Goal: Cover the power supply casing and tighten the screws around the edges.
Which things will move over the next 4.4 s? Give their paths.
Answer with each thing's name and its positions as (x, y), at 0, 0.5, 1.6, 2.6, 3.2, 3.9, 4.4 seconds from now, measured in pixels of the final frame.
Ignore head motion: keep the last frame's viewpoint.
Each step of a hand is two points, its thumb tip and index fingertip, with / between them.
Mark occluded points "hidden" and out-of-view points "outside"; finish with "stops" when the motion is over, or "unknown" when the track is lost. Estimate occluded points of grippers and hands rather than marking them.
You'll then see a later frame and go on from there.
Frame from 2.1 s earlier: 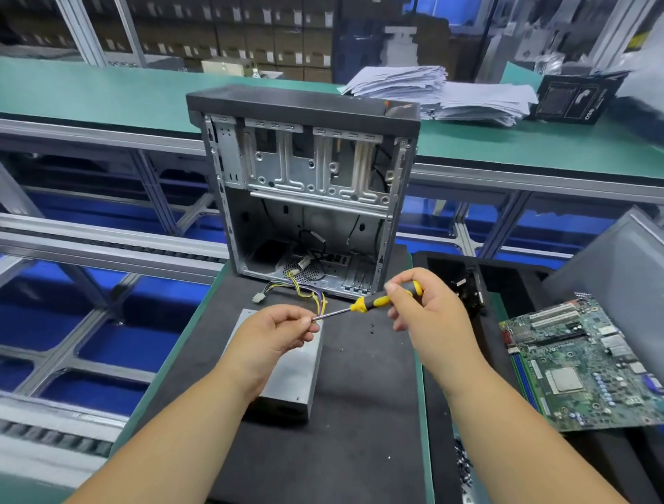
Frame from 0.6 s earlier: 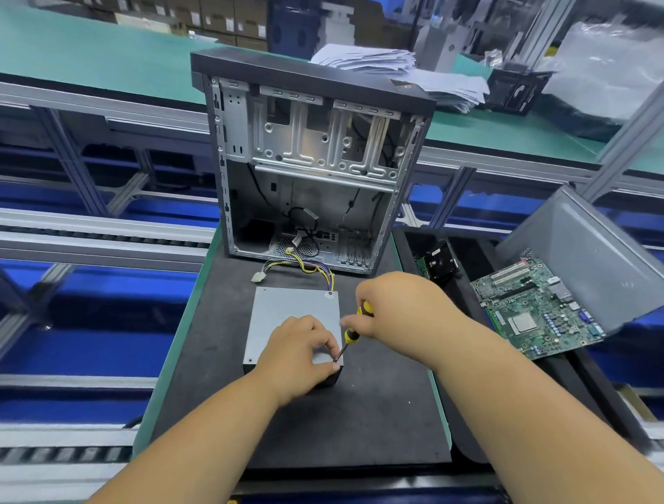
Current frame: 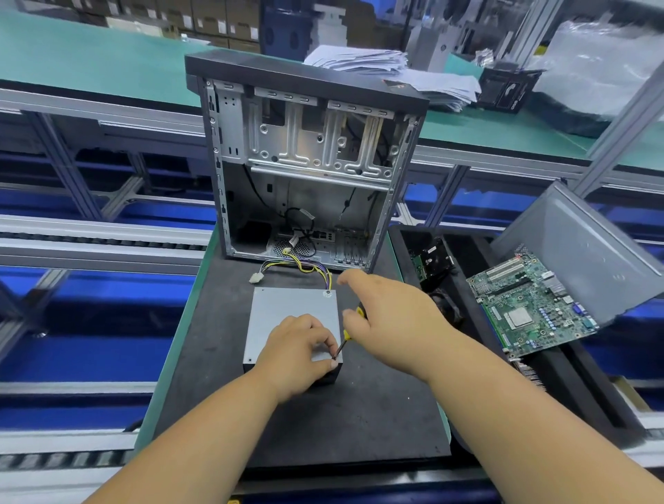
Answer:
right hand: (344, 302)/(337, 278) (334, 297)/(338, 266) (341, 296)/(346, 283) (341, 294)/(349, 283) (347, 305)/(335, 274) (340, 304)/(362, 311) (351, 309)/(342, 299)

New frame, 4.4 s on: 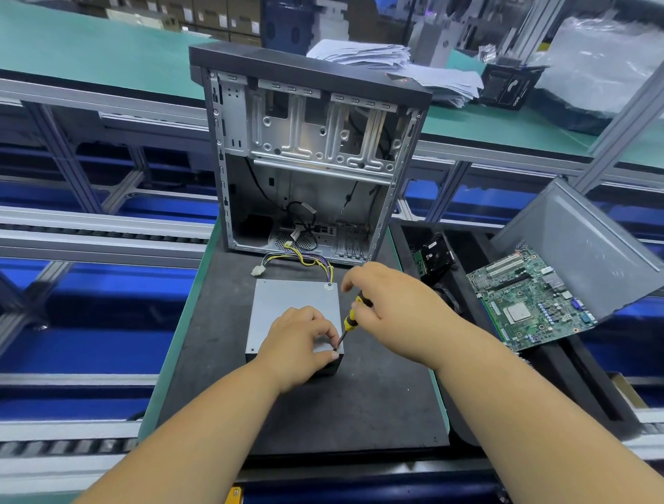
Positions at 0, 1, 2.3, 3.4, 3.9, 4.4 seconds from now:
yellow and black screwdriver: (351, 321) (351, 321) (350, 322) (421, 292) (410, 288) (425, 276)
left hand: (338, 352)/(336, 347) (338, 354)/(336, 348) (337, 353)/(336, 347) (334, 327)/(345, 324) (345, 306)/(356, 305) (368, 293)/(377, 286)
right hand: (353, 300)/(344, 289) (342, 298)/(358, 301) (345, 306)/(359, 300) (427, 291)/(423, 288) (415, 290)/(410, 285) (432, 275)/(428, 273)

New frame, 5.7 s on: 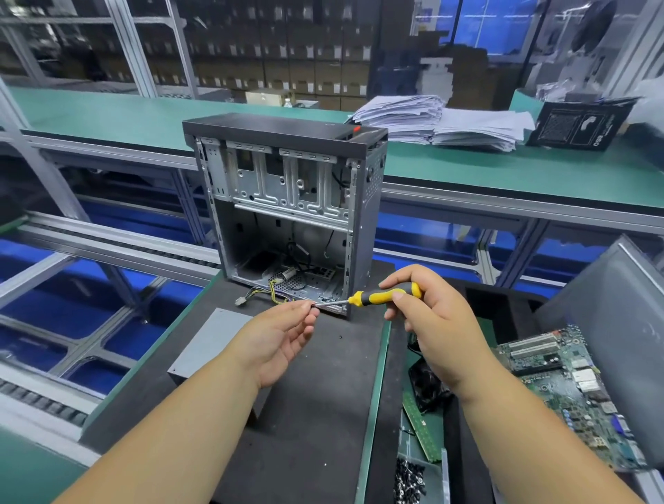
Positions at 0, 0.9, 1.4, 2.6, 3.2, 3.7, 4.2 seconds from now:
yellow and black screwdriver: (368, 298) (203, 259) (210, 257) (210, 274) (210, 278) (203, 274) (203, 278)
small black screw: (314, 304) (216, 275) (220, 278) (226, 312) stops
left hand: (311, 304)/(314, 303) (208, 271)/(212, 273) (209, 274)/(213, 275) (220, 318)/(221, 306) stops
right hand: (396, 294)/(380, 289) (217, 260)/(211, 254) (229, 252)/(217, 249) (220, 261)/(216, 263) (210, 255)/(223, 263) (201, 253)/(208, 237) (199, 253)/(211, 249)

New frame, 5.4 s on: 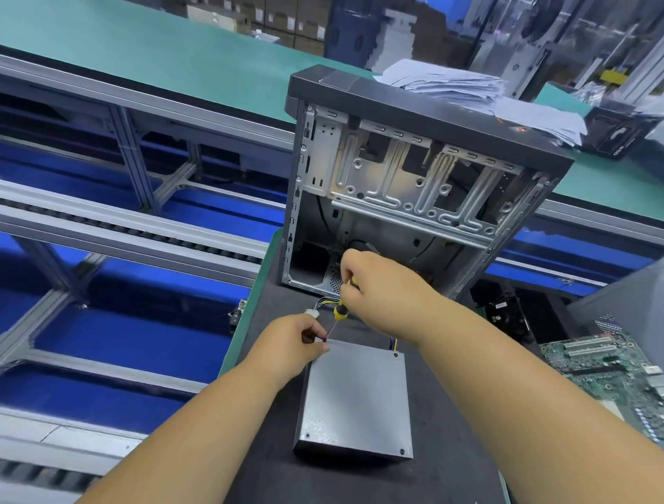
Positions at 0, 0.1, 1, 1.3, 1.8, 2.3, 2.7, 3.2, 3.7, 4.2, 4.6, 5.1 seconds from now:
yellow and black screwdriver: (341, 310) (340, 311) (339, 313) (341, 312) (342, 312) (341, 313) (341, 312) (339, 310) (342, 315) (341, 311) (442, 310) (463, 343)
left hand: (330, 346)/(325, 340) (330, 345)/(325, 339) (329, 345)/(325, 339) (330, 345)/(325, 338) (329, 345)/(325, 340) (330, 344)/(325, 339) (330, 344)/(325, 339) (330, 344)/(325, 338) (330, 344)/(325, 338) (329, 344)/(324, 339) (318, 336)/(324, 338) (344, 329)/(353, 318)
right hand: (342, 279)/(352, 281) (335, 280)/(347, 280) (337, 284)/(341, 272) (336, 282)/(341, 269) (337, 283)/(327, 264) (327, 285)/(342, 291) (332, 283)/(335, 283) (339, 284)/(331, 268) (330, 285)/(339, 282) (335, 285)/(356, 284) (448, 293)/(451, 306) (469, 334)/(472, 342)

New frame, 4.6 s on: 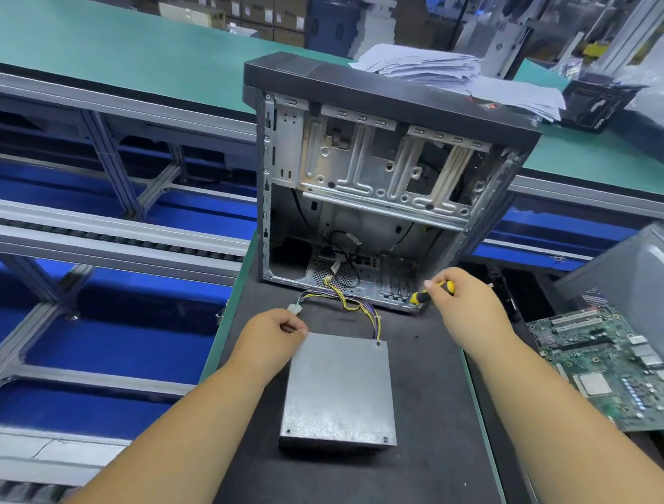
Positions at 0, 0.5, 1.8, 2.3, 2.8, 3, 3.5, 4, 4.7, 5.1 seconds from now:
yellow and black screwdriver: (423, 297) (449, 329) (662, 368) (649, 390) (529, 400) (482, 404) (344, 428) (313, 425) (300, 422) (300, 420)
small black screw: (416, 337) (425, 337) (566, 368) (561, 400) (447, 427) (417, 457) (298, 447) (291, 448) stops
left hand: (302, 331)/(307, 333) (326, 322)/(334, 311) (521, 355)/(529, 349) (522, 391)/(530, 387) (416, 416)/(431, 414) (358, 407)/(349, 376) (298, 448)/(303, 419) (296, 434)/(294, 434) (291, 434)/(289, 435) (289, 433)/(288, 434)
right hand: (429, 280)/(432, 292) (454, 319)/(457, 327) outside outside/(652, 371) (552, 371)/(552, 383) (504, 377)/(508, 391) (351, 405)/(355, 414) (317, 406)/(317, 402) (288, 387)/(302, 384) (298, 392)/(280, 351)

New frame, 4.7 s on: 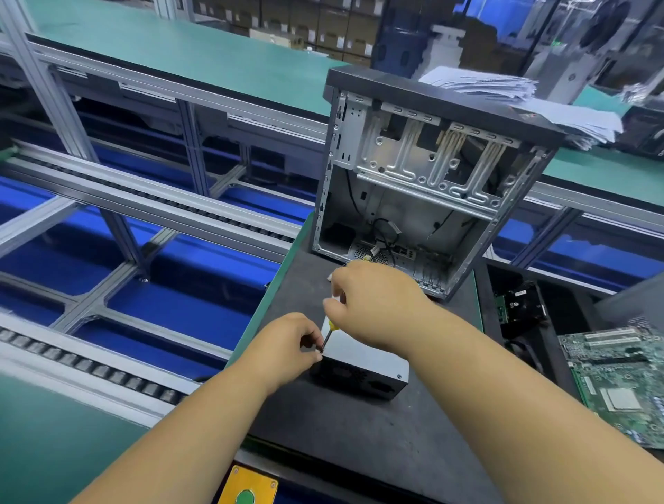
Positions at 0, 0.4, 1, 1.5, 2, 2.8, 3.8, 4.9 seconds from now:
right hand: (328, 295)/(338, 300) (335, 300)/(325, 271) (328, 291)/(334, 282) (321, 304)/(335, 296) (328, 290)/(341, 289) (330, 281)/(360, 295) (334, 295)/(341, 291) (332, 295)/(354, 294)

